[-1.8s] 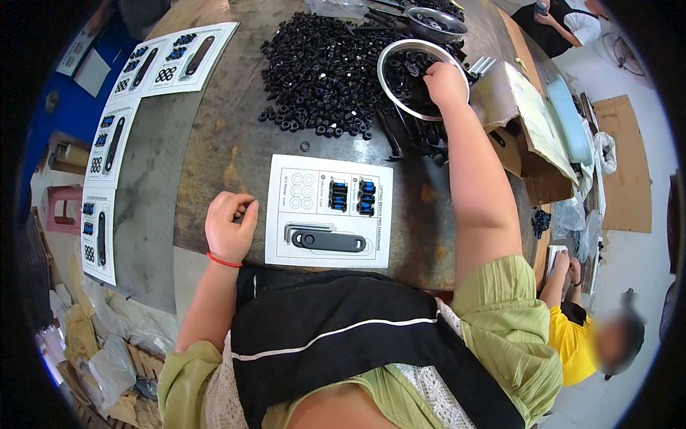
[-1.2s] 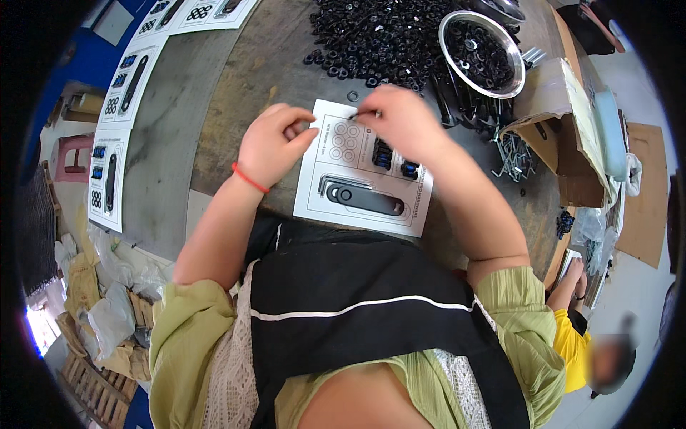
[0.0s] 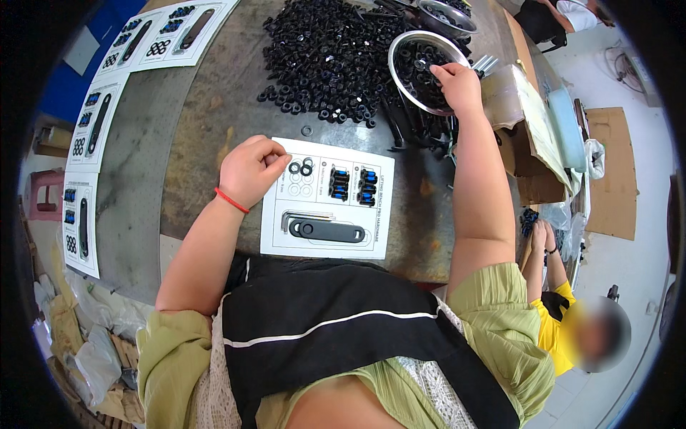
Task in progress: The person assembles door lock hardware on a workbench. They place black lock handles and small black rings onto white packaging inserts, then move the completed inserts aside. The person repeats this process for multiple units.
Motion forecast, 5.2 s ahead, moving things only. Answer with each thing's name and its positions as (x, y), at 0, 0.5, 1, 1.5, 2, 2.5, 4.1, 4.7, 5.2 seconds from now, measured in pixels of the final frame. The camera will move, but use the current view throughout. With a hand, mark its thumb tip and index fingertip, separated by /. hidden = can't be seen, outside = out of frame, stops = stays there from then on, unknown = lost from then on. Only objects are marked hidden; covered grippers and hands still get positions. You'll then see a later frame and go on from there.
white packaging insert: (328, 199) (328, 199) (328, 199) (328, 199) (328, 199) (328, 199) (320, 207) (161, 189) (116, 160)
bunch of small black rings: (302, 167) (302, 167) (302, 167) (309, 180) (309, 183) (304, 184) (289, 185) (135, 191) (109, 175)
left hand: (284, 160)/(279, 157) (281, 164)/(277, 160) (284, 190)/(282, 177) (290, 179)/(289, 170) (294, 172)/(294, 166) (297, 199)/(300, 181) (229, 224)/(241, 196) (113, 259)/(121, 225) (100, 228)/(106, 201)
right hand: (431, 69)/(436, 72) (375, 107)/(372, 99) (316, 179)/(316, 173) (312, 169)/(316, 168) (311, 177)/(313, 171) (324, 190)/(325, 182) (380, 240)/(387, 205) (211, 155)/(211, 126) (144, 114)/(150, 87)

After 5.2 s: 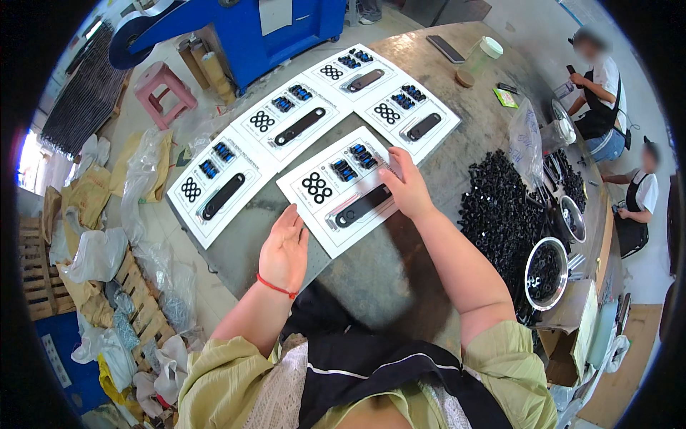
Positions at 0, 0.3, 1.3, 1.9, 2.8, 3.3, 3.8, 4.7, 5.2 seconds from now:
white packaging insert: (343, 190) (342, 179) (350, 173) (381, 167) stops
white packaging insert: hidden hidden hidden hidden (517, 387) (517, 387) (503, 388) (466, 331) (451, 318)
bunch of small black rings: (316, 188) (317, 182) (320, 150) stops
left hand: (290, 227)/(298, 205) (307, 229)/(301, 203) (328, 242)/(303, 202) (331, 237)/(305, 198) (303, 211)/(282, 183) (524, 313)/(550, 300) (483, 408)/(506, 399) (460, 340)/(478, 310) (446, 293)/(455, 270)
right hand: (381, 173)/(390, 151) (379, 167)/(390, 145) (384, 207)/(405, 181) (384, 206)/(406, 178) (423, 260)/(428, 235) (533, 378)/(537, 377) (522, 411)/(524, 412) (488, 371)/(501, 364) (522, 346)/(524, 342)

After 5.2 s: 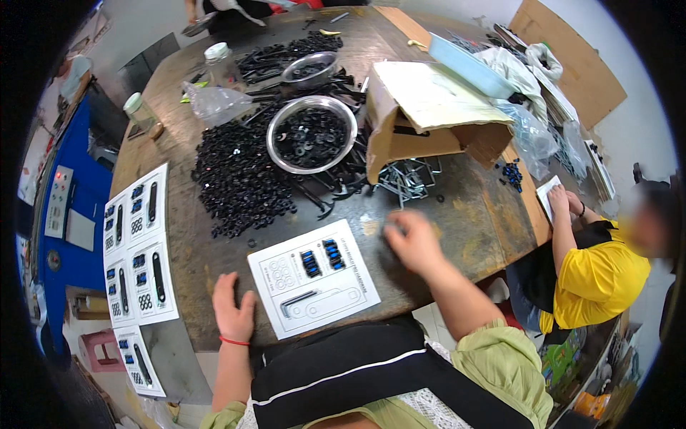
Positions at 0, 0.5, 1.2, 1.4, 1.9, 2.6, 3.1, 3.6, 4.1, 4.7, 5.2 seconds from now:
black lock handle plates: hidden hidden hidden hidden hidden (435, 166) (326, 300) (316, 312) (295, 301) (326, 313) (326, 310)
left hand: (248, 296)/(233, 276) (244, 284)/(227, 269) (244, 284)/(228, 269) (245, 285)/(229, 270) (245, 288)/(228, 272) (247, 294)/(233, 277) (294, 290)/(299, 277) (300, 305)/(318, 289) (282, 306)/(292, 285) (283, 327)/(276, 315) (255, 312)/(246, 302)
right hand: (387, 229)/(389, 219) (408, 100)/(415, 80) (419, 115)/(427, 98) (417, 132)/(422, 109) (419, 153)/(423, 142) (435, 183)/(440, 177) (328, 315)/(326, 303) (306, 326)/(301, 296) (313, 332)/(306, 310) (344, 319)/(333, 306) (334, 211)/(329, 200)

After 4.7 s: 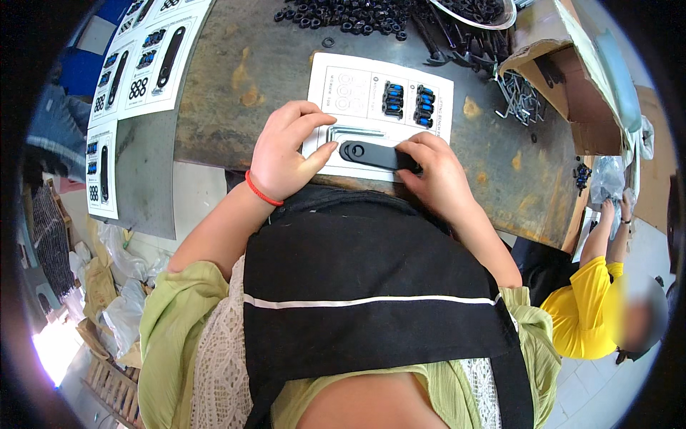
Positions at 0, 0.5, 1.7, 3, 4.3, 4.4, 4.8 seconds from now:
bunch of small black rings: hidden hidden (381, 36) (345, 88) (349, 96) stops
left hand: (329, 144)/(331, 121) (295, 110)/(291, 90) (361, 52)/(357, 35) (320, 86)/(318, 80) (336, 81)/(325, 78) (337, 82)/(328, 79) (342, 86)/(342, 83)
right hand: (406, 174)/(403, 150) (475, 52)/(476, 38) (402, 24)/(399, 19) (362, 91)/(367, 88) (359, 91)/(356, 84) (361, 91)/(360, 87) (362, 89)/(364, 87)

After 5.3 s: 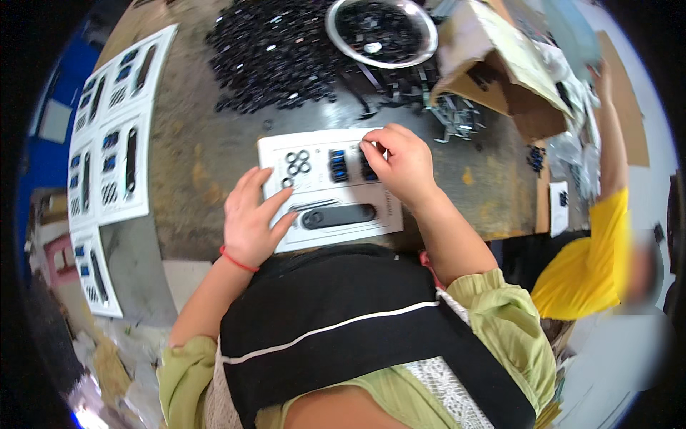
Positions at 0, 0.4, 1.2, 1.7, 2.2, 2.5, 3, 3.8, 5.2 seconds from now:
white packaging insert: (329, 189) (329, 189) (329, 189) (329, 189) (329, 189) (329, 189) (329, 189) (350, 165) (158, 305)
black lock handle plates: (338, 216) (338, 216) (338, 216) (338, 216) (338, 216) (338, 216) (338, 216) (367, 198) (168, 318)
bunch of small black rings: (297, 165) (297, 165) (297, 165) (297, 165) (297, 165) (297, 165) (297, 165) (326, 148) (144, 330)
single small black ring: hidden hidden hidden hidden hidden (351, 120) (308, 187) (337, 162) (149, 331)
left hand: (287, 215)/(285, 193) (289, 209)/(286, 187) (284, 213)/(283, 192) (292, 232)/(286, 213) (284, 224)/(278, 202) (290, 226)/(284, 202) (296, 224)/(290, 198) (316, 192)/(303, 155) (159, 384)/(148, 361)
right hand: (366, 145)/(370, 142) (482, 88)/(488, 87) (404, 50)/(405, 49) (408, 50)/(408, 51) (406, 43)/(404, 43) (353, 116)/(352, 114) (315, 195)/(321, 186) (416, 197)/(428, 168) (157, 292)/(139, 278)

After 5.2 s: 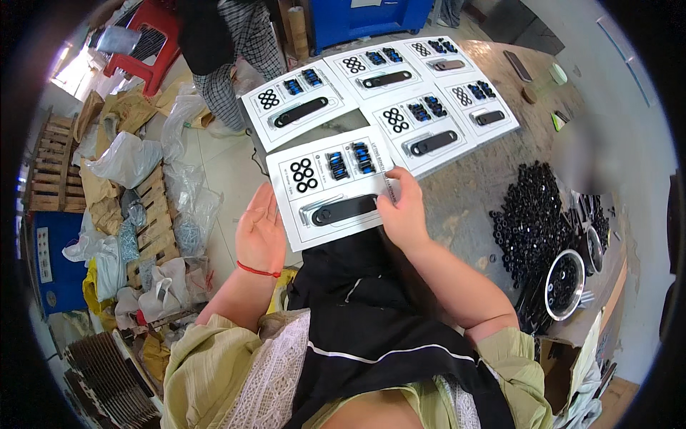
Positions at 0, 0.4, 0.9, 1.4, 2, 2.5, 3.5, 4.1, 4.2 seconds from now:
white packaging insert: (333, 187) (328, 179) (334, 174) (332, 166) stops
black lock handle plates: (345, 209) (345, 198) (348, 192) (348, 183) stops
bunch of small black rings: (302, 174) (301, 169) (302, 158) stops
single small black ring: (312, 183) (311, 177) (313, 166) stops
left hand: (258, 207)/(270, 184) (272, 207)/(274, 181) (304, 231)/(284, 196) (291, 207)/(272, 176) (259, 126)/(247, 111) (256, 123)/(246, 108) (266, 151)/(247, 133) (270, 128)/(252, 112) (269, 128)/(252, 111)
right hand: (385, 198)/(391, 175) (369, 192)/(380, 163) (379, 225)/(393, 191) (377, 222)/(391, 187) unknown

